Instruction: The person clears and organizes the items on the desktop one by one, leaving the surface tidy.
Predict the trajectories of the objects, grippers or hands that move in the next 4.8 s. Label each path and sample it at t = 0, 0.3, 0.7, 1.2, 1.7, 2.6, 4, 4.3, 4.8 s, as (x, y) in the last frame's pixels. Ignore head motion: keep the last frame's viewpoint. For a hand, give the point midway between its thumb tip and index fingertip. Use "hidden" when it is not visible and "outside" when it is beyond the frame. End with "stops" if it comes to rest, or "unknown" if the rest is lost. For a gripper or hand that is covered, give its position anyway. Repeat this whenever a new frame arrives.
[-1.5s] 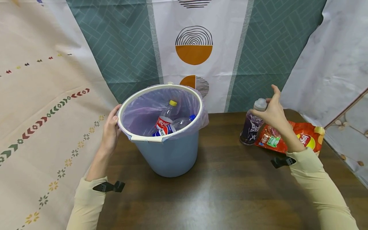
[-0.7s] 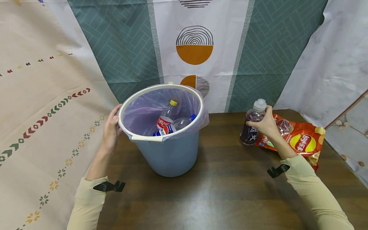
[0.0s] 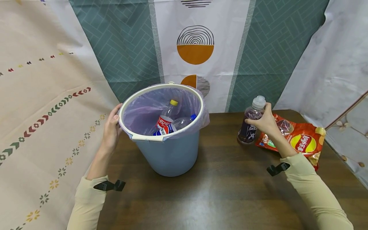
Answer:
purple drink bottle with white cap: (251, 121) (249, 119) (247, 115) (245, 110) (243, 106) (239, 100) (242, 70) (241, 67) (237, 59)
left hand: (118, 110) (117, 109) (117, 109) (118, 109) (119, 109) (119, 110) (120, 114) (122, 117) (120, 117)
right hand: (253, 111) (252, 109) (251, 105) (247, 102) (244, 96) (238, 90) (243, 57) (243, 52) (240, 45)

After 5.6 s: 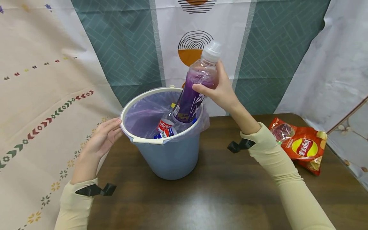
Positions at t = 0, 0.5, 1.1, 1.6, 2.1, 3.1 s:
purple drink bottle with white cap: (196, 85) (181, 108) (168, 119) stops
right hand: (198, 69) (177, 97) (187, 90) (198, 91) (213, 97) (240, 119)

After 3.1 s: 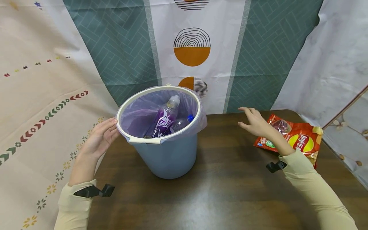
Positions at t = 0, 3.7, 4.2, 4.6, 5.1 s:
red Lay's chip bag: (291, 140) hidden hidden hidden (239, 87)

